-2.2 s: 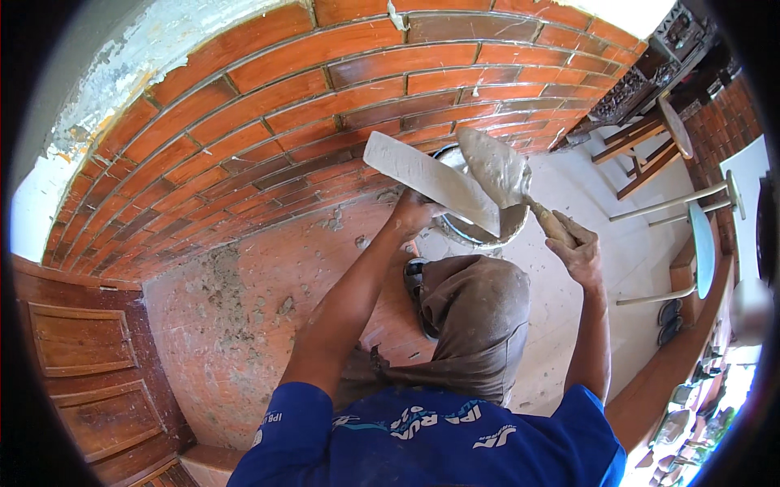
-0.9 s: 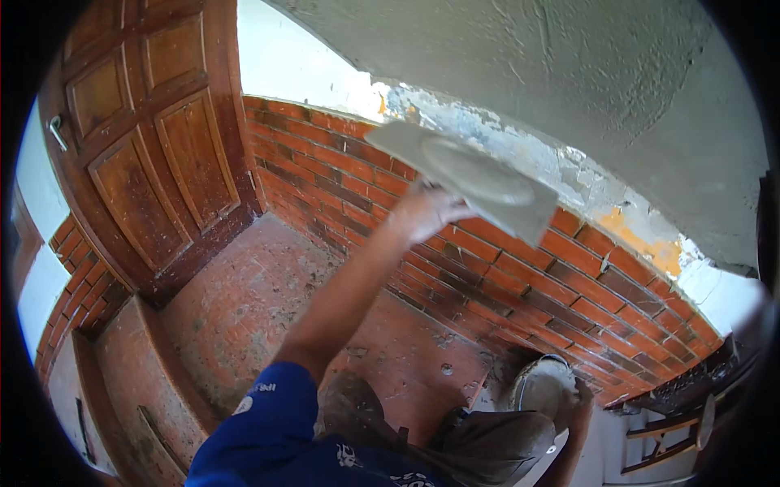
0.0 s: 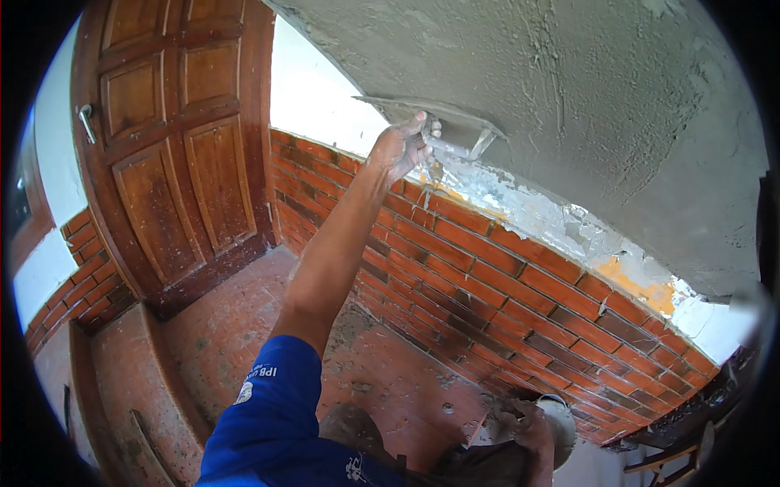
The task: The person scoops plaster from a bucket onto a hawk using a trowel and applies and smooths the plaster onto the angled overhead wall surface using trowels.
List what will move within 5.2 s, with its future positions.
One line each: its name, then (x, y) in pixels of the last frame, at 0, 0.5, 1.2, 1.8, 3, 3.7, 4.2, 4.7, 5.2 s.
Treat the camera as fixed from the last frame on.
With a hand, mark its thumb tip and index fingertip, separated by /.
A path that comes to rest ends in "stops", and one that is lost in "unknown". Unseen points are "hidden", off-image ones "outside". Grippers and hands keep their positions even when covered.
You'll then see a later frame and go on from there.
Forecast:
rectangular plastering float: (434, 119) outside (281, 126) (442, 144) hidden (490, 182) (490, 122) (454, 236) (418, 325)
left hand: (423, 115)/(431, 120) outside (257, 115)/(278, 119) (434, 138)/(441, 141) unknown
right hand: (505, 417)/(509, 401) (496, 406)/(498, 397) (499, 410)/(498, 399) (507, 425)/(510, 415) (487, 401)/(487, 393) (512, 226)/(511, 207) (519, 181)/(516, 174) unknown

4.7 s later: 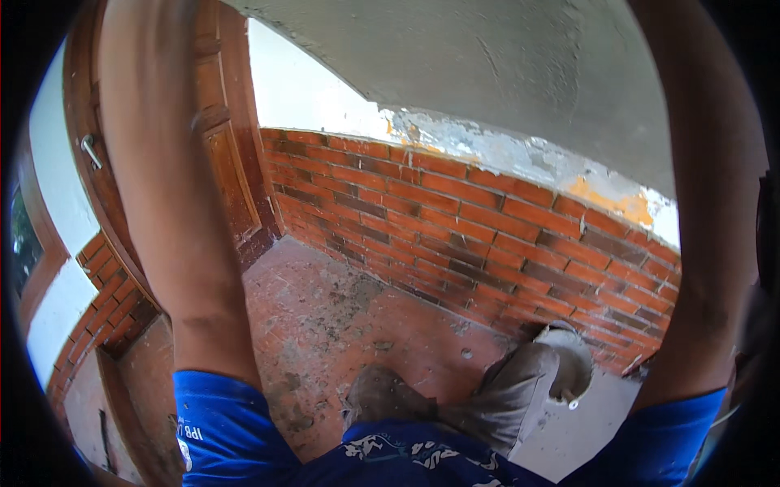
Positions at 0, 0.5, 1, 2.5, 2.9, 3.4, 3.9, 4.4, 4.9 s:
rectangular plastering float: (438, 175) (423, 260) (451, 271) (487, 331) (451, 377) (530, 331) (552, 347) (551, 342) (561, 282)
pointed trowel with wooden handle: (569, 397) hidden hidden (575, 395) (573, 373) (554, 396) (575, 351) (585, 343) (578, 366)
left hand: outside (468, 320)/(471, 314) (600, 308)/(585, 303) (486, 337)/(490, 336) (455, 387)/(447, 377) (525, 343)/(530, 336) (559, 357)/(559, 349) (552, 353)/(550, 345) (564, 293)/(566, 285)
right hand: outside (420, 267)/(402, 249) (490, 349)/(483, 335) (586, 392)/(590, 390) (595, 384)/(590, 379) (578, 410)/(575, 409) (608, 383)/(611, 367) (612, 379)/(613, 369) (588, 357)/(587, 347)

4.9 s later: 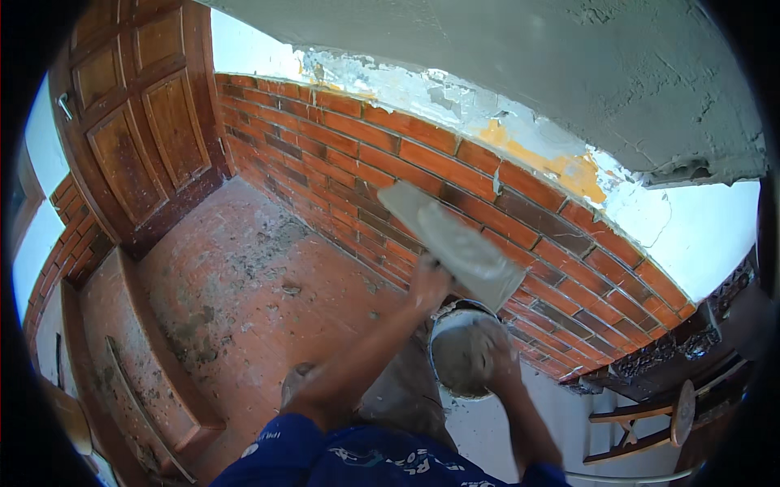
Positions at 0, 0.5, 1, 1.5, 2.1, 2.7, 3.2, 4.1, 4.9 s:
rectangular plastering float: (453, 246) (483, 97) (467, 51) hidden (431, 86) (417, 17) outside hidden (429, 69)
pointed trowel with wooden handle: (483, 356) (491, 386) stops
left hand: (456, 260)/(461, 252) (486, 108)/(489, 109) (410, 231)/(420, 229) (295, 353)/(303, 353) (252, 410)/(258, 408) (244, 363)/(250, 361) (262, 374)/(267, 369) (253, 381)/(258, 378) (252, 421)/(258, 421)
right hand: (477, 349)/(476, 336) (499, 143)/(499, 131) (498, 106)/(494, 90) unknown

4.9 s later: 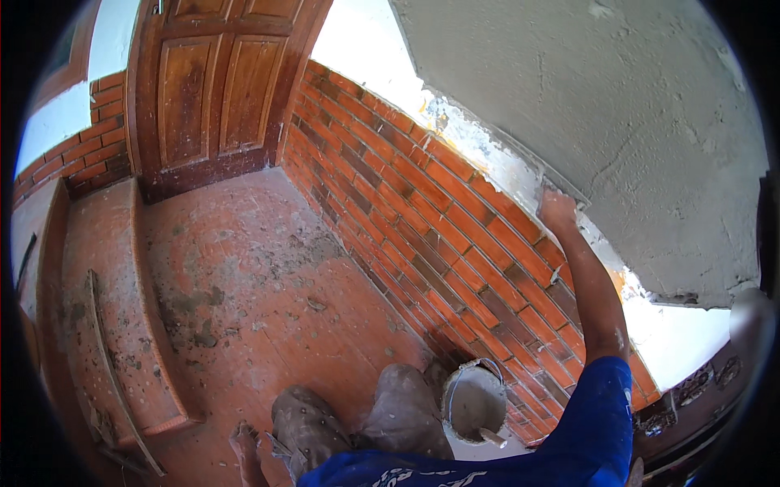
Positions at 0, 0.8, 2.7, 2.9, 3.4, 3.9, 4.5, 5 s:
rectangular plastering float: (540, 168) (633, 125) (576, 217) (570, 180) (614, 158) (435, 84) (534, 114) (685, 264)
left hand: (242, 421)/(247, 422) (248, 411)/(251, 409) (242, 412)/(245, 409) (238, 416)/(242, 415) (242, 405)/(245, 403) (242, 454)/(235, 454) (227, 403)/(231, 404) (245, 406)/(248, 405)
right hand: (546, 201)/(547, 198) (613, 164)/(629, 148) (577, 249)/(583, 241) (565, 217)/(571, 210) (600, 212)/(603, 217) (426, 108)/(429, 110) (507, 141)/(514, 141) (650, 281)/(639, 288)

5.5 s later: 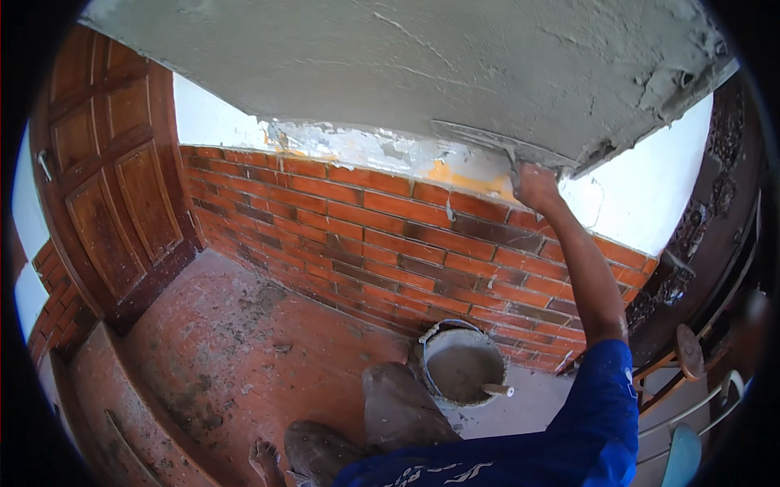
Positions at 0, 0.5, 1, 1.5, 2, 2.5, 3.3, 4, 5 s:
rectangular plastering float: (505, 144) (503, 209) (415, 270) (376, 330) (373, 351) (367, 351) (435, 346) (416, 329) (501, 167)
pointed trowel with wooden handle: (492, 390) (492, 390) (492, 390) (490, 386) (488, 382) (472, 389) (479, 335) (510, 333) (481, 389)
left hand: (256, 443)/(261, 442) (421, 352)/(423, 341) (488, 321)/(483, 320) (391, 337)/(384, 333) (359, 348)/(374, 345) (360, 353)/(368, 356) (446, 358)/(443, 341) (417, 339)/(417, 329) (505, 170)/(506, 170)
right hand: (515, 183)/(524, 175) (521, 255)/(524, 230) (466, 333)/(470, 316) (434, 359)/(435, 346) (497, 387)/(504, 376) (481, 394)/(481, 388) (524, 373)/(528, 357) (534, 367)/(540, 353) (477, 391)/(482, 391)

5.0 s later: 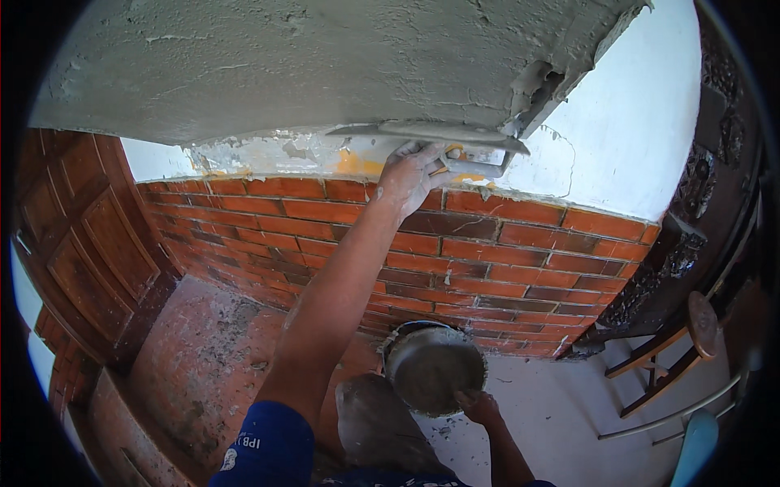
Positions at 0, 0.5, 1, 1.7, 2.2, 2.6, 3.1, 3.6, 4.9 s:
rectangular plastering float: (433, 140) (433, 129) (432, 118) (432, 116) (423, 62) (355, 237) (324, 337) (378, 341) (396, 346)
pointed trowel with wooden handle: (461, 396) (459, 397) (460, 399) (475, 390) (470, 398) (465, 391) (456, 373) (448, 373) (417, 350)
left hand: (437, 143)/(441, 143) (439, 127)/(440, 130) (427, 119)/(434, 120) (427, 117)/(432, 109) (387, 22)/(394, 23) unknown
right hand: (457, 397)/(466, 395) (457, 397)/(465, 395) (457, 399)/(464, 394) (506, 410)/(497, 400) (489, 417)/(488, 403) (500, 407)/(498, 391) (509, 402)/(498, 390) (515, 382)/(499, 387) (475, 404)/(481, 375)

